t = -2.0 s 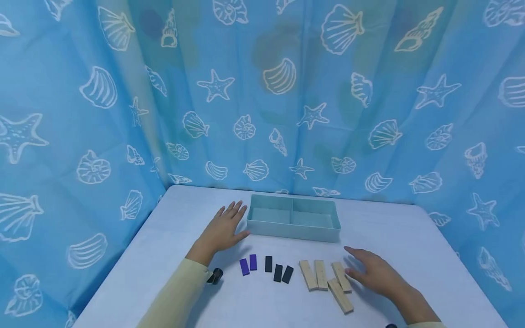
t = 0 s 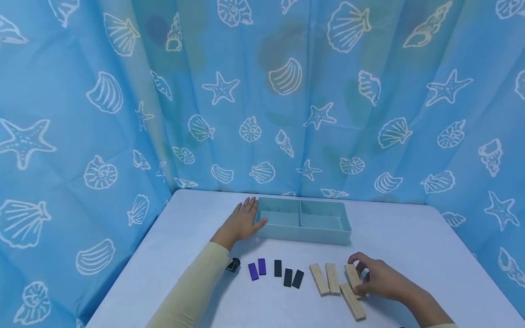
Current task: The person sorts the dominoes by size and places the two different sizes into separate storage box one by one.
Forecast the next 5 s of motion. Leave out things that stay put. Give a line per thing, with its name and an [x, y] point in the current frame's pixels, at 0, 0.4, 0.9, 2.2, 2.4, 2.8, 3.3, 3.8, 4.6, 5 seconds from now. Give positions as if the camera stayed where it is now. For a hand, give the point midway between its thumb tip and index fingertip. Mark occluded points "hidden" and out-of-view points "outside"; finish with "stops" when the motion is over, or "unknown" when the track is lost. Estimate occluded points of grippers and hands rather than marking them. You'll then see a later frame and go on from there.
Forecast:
light wooden block: [354, 280] [352, 271] [349, 249] [325, 209] [320, 207] [313, 210] [308, 215] [306, 218] stops
right hand: [350, 273] [350, 261] [346, 238] [326, 201] [322, 201] [315, 206] [310, 212] [308, 216] [308, 220] [308, 221]

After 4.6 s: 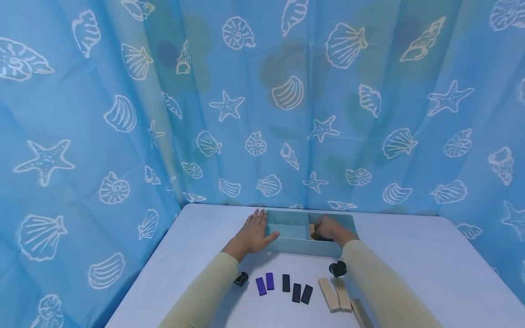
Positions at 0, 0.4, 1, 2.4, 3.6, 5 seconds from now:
right hand: [315, 232] [315, 233] [315, 229] [330, 222] [353, 256] [362, 303]

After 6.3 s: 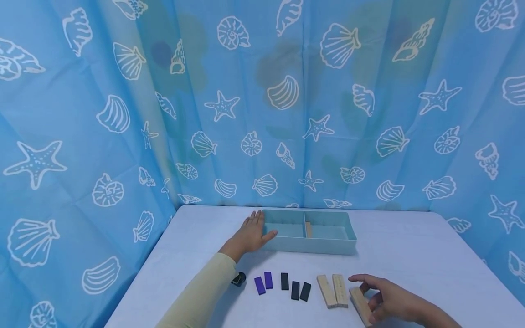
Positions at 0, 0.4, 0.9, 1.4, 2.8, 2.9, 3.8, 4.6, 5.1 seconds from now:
light wooden block: [362, 307] [360, 295] [354, 275] [352, 258] [336, 229] [336, 226] [328, 222] [323, 226] [321, 225]
right hand: [359, 294] [357, 281] [355, 259] [351, 248] [338, 224] [338, 222] [330, 221] [325, 224] [323, 223]

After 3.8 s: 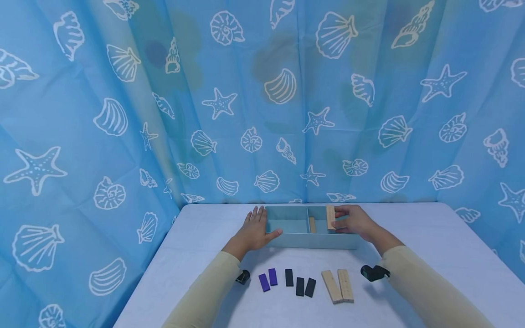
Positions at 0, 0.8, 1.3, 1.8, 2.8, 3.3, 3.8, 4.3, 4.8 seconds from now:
light wooden block: [331, 217] [326, 221] [324, 220] [322, 224] stops
right hand: [333, 216] [329, 219] [327, 218] [325, 220] [322, 224] [321, 225] [322, 223] [326, 219] [333, 218]

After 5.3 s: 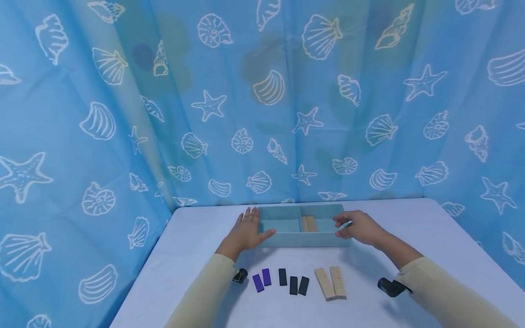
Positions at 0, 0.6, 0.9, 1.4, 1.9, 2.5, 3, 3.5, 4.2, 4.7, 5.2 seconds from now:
right hand: [335, 225] [341, 251] [342, 261] [344, 271] [342, 274] [339, 274] [338, 274] [337, 275] [336, 275] [336, 275] [332, 268]

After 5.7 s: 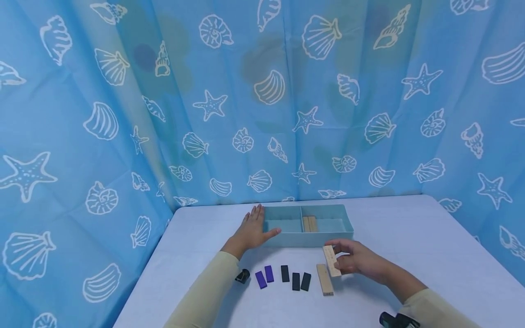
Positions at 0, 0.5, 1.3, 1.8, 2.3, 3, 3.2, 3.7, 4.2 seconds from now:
light wooden block: [331, 261] [329, 253] [325, 225] [323, 220] [321, 219] [320, 222] stops
right hand: [329, 248] [327, 239] [326, 217] [326, 213] [324, 213] [323, 218] stops

